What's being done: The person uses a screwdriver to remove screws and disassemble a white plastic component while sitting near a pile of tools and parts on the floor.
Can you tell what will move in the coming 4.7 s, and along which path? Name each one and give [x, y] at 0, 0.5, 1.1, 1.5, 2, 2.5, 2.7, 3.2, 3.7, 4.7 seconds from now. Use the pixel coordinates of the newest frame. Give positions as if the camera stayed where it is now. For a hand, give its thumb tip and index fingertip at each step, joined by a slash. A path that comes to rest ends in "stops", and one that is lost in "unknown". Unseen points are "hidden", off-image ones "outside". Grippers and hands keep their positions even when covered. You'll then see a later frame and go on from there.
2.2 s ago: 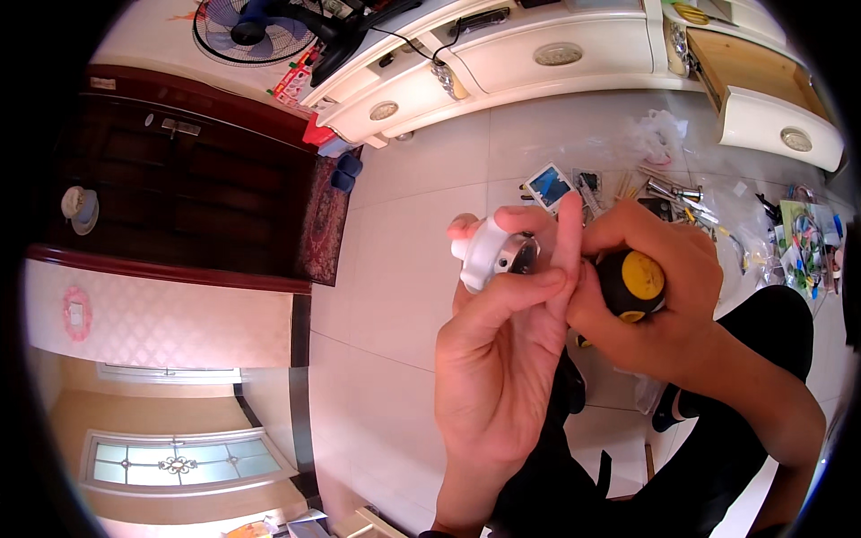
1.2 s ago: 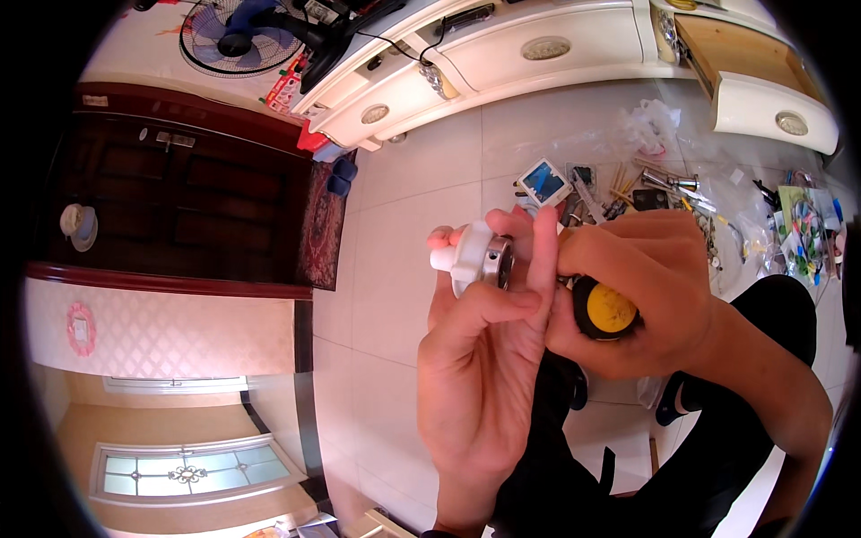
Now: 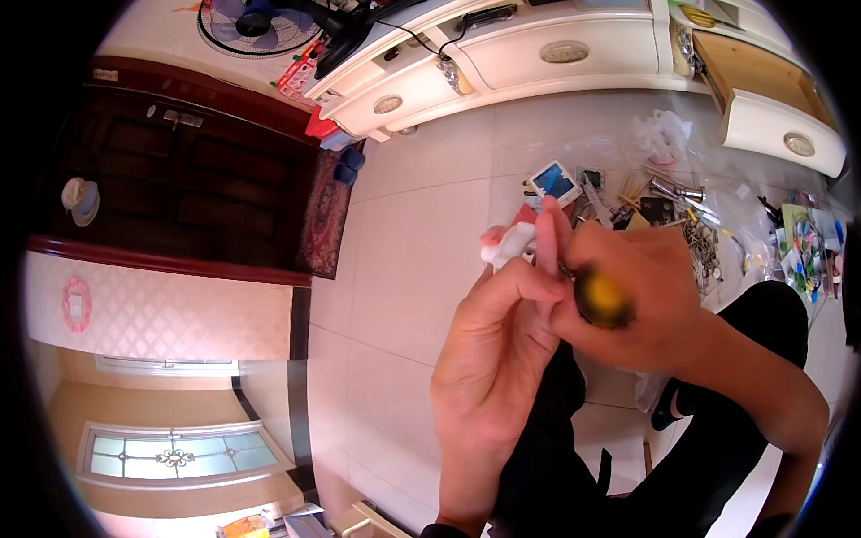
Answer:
white plastic component with chrome ring: [515, 247] [525, 249] [528, 250] [538, 255] [533, 257] [578, 256] [577, 253] [573, 239] [596, 243] [599, 224]
black and yellow screwdriver: [601, 296] [609, 295] [605, 292] [611, 292] [665, 279] [678, 285] [648, 296] [628, 340] [663, 336] [790, 216]
left hand: [533, 279]/[525, 229] [542, 296]/[509, 315] [517, 301]/[496, 273] [521, 305]/[540, 224] [531, 275]/[519, 231] [558, 237]/[591, 222] [555, 234]/[584, 222] [562, 220]/[589, 215] [581, 222]/[605, 227] [595, 166]/[605, 190]
right hand: [559, 295]/[558, 229] [559, 298]/[571, 263] [560, 287]/[576, 260] [573, 285]/[589, 259] [634, 279]/[648, 269] [646, 283]/[656, 269] [630, 268]/[641, 263] [624, 309]/[631, 318] [656, 307]/[665, 318] unknown

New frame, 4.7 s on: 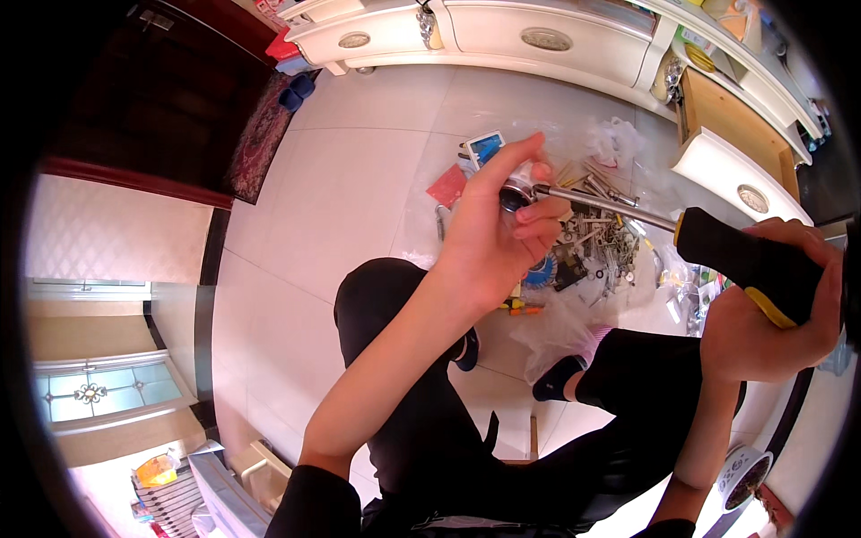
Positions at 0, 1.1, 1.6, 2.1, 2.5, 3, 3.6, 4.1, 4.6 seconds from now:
white plastic component with chrome ring: [518, 192] [500, 188] [489, 193] [450, 198] [425, 179] [464, 107] [467, 65] [453, 66] [460, 73]
black and yellow screwdriver: [713, 241] [715, 252] [683, 236] [615, 219] [590, 213] [650, 131] [634, 83] [642, 96] [647, 96]
left hand: [529, 140]/[532, 163] [520, 151]/[510, 147] [508, 160]/[502, 162] [466, 170]/[457, 188] [437, 154]/[428, 171] [472, 83]/[471, 98] [469, 48]/[468, 64] [449, 43]/[462, 30] [458, 48]/[485, 29]
right hand: [809, 268]/[797, 235] [823, 290]/[803, 231] [798, 280]/[768, 213] [673, 254]/[680, 199] [632, 243]/[648, 183] [697, 149]/[708, 133] [719, 76]/[673, 86] [730, 94]/[683, 123] [733, 96]/[678, 100]

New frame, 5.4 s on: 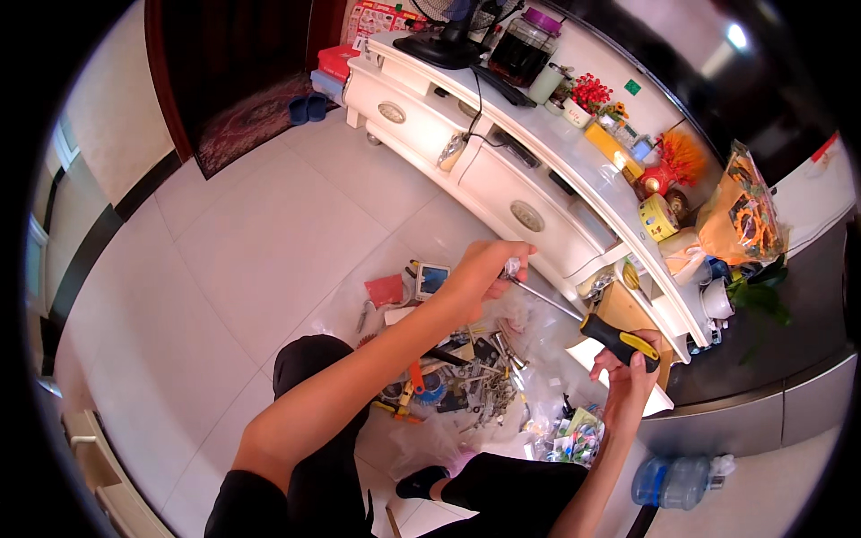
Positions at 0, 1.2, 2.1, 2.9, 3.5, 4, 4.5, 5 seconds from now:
white plastic component with chrome ring: [510, 269] [490, 243] [526, 256] [493, 244] [480, 216] [479, 226] [474, 221] [488, 230]
black and yellow screwdriver: [603, 332] [588, 305] [613, 327] [599, 317] [598, 299] [600, 302] [590, 298] [596, 312]
left hand: [527, 251]/[532, 255] [508, 232]/[503, 236] [549, 253]/[541, 240] [520, 237]/[510, 223] [503, 207]/[494, 193] [501, 213]/[491, 197] [496, 210]/[487, 191] [507, 216]/[498, 201]
right hand: [642, 351]/[634, 336] [624, 321]/[629, 302] [677, 352]/[664, 328] [671, 335]/[652, 305] [663, 325]/[649, 284] [659, 325]/[646, 291] [629, 325]/[631, 298] [638, 317]/[619, 315]

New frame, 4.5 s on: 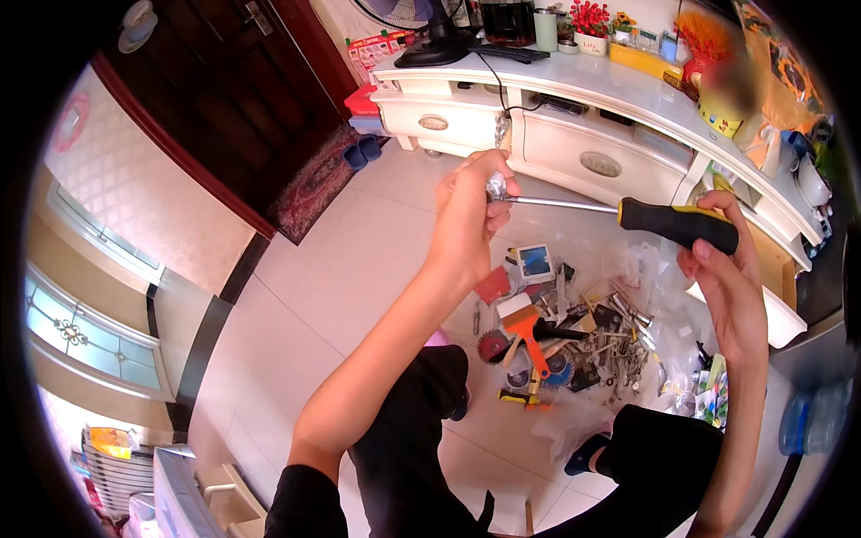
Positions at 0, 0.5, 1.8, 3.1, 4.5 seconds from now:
white plastic component with chrome ring: [496, 187] [516, 189] [494, 180] [500, 197] [540, 255]
black and yellow screwdriver: [648, 218] [661, 232] [628, 241] [645, 246] [591, 290]
left hand: [507, 167]/[499, 154] [523, 168]/[516, 158] [509, 164]/[507, 158] [521, 187]/[515, 175] [577, 254]/[564, 239]
right hand: [701, 233]/[696, 201] [709, 220]/[691, 226] [663, 242]/[645, 248] [682, 237]/[678, 251] [576, 289]/[577, 281]

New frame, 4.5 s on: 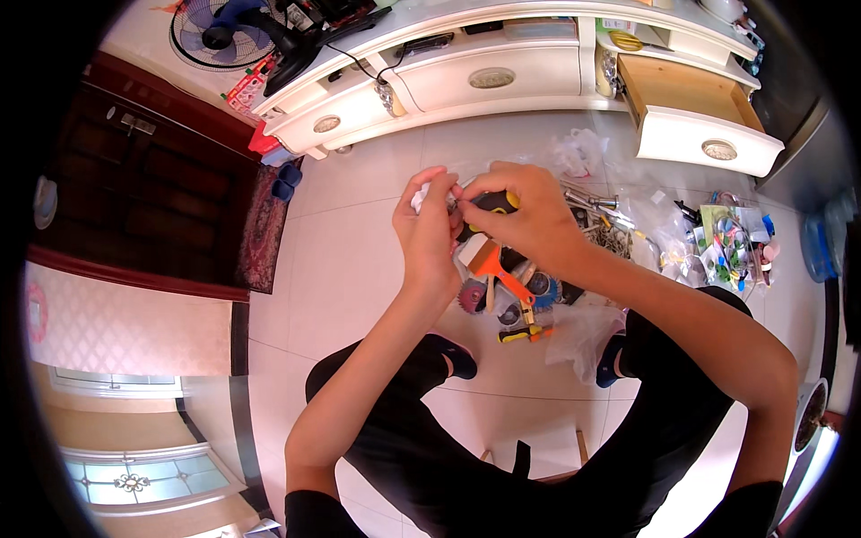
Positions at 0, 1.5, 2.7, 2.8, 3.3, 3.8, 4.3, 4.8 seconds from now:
white plastic component with chrome ring: [424, 199] [464, 220] [420, 199] [419, 200] [389, 188] [303, 193] [278, 205] [284, 202]
black and yellow screwdriver: [490, 206] [529, 251] [584, 127] [565, 136] [514, 183] [451, 226] [456, 229] [466, 219]
left hand: [456, 179]/[445, 171] [465, 196]/[463, 202] [418, 172]/[417, 177] [416, 173]/[416, 177] [389, 165]/[387, 153] [303, 166]/[282, 163] [270, 184]/[257, 194] [270, 178]/[259, 194]
right hand: [469, 214]/[472, 204] [522, 269]/[527, 252] [659, 69]/[650, 85] [647, 75]/[637, 91] [592, 135]/[593, 143] [517, 273]/[529, 213] [490, 263]/[483, 220] [499, 254]/[486, 207]

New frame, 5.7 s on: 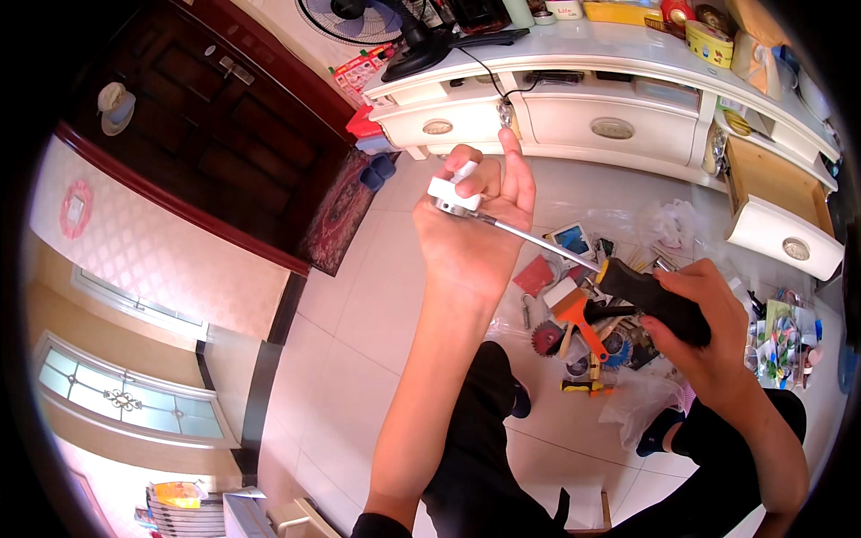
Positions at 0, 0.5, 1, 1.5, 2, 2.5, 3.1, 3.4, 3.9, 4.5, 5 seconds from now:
white plastic component with chrome ring: [455, 196] [473, 188] [476, 187] [472, 171] [477, 179] [483, 181] [475, 169] [479, 166] [492, 166] [490, 172] [495, 184]
black and yellow screwdriver: [627, 282] [626, 285] [636, 271] [617, 275] [611, 275] [614, 279] [622, 272] [629, 267] [635, 264] [630, 260] [648, 243]
left hand: [455, 163]/[456, 167] [444, 158]/[476, 166] [430, 153]/[480, 164] [439, 136]/[462, 142] [441, 152]/[469, 148] [445, 155]/[470, 156] [445, 142]/[482, 144] [449, 141]/[488, 142] [462, 145]/[499, 138] [460, 149]/[496, 142] [465, 164]/[502, 153]
right hand: [648, 323]/[664, 275] [665, 284]/[656, 310] [652, 315]/[669, 272] [637, 319]/[654, 277] [629, 324]/[644, 280] [631, 327]/[646, 284] [636, 324]/[652, 283] [654, 313]/[655, 295] [653, 294]/[667, 269] [653, 277]/[663, 278] [685, 254]/[685, 239]

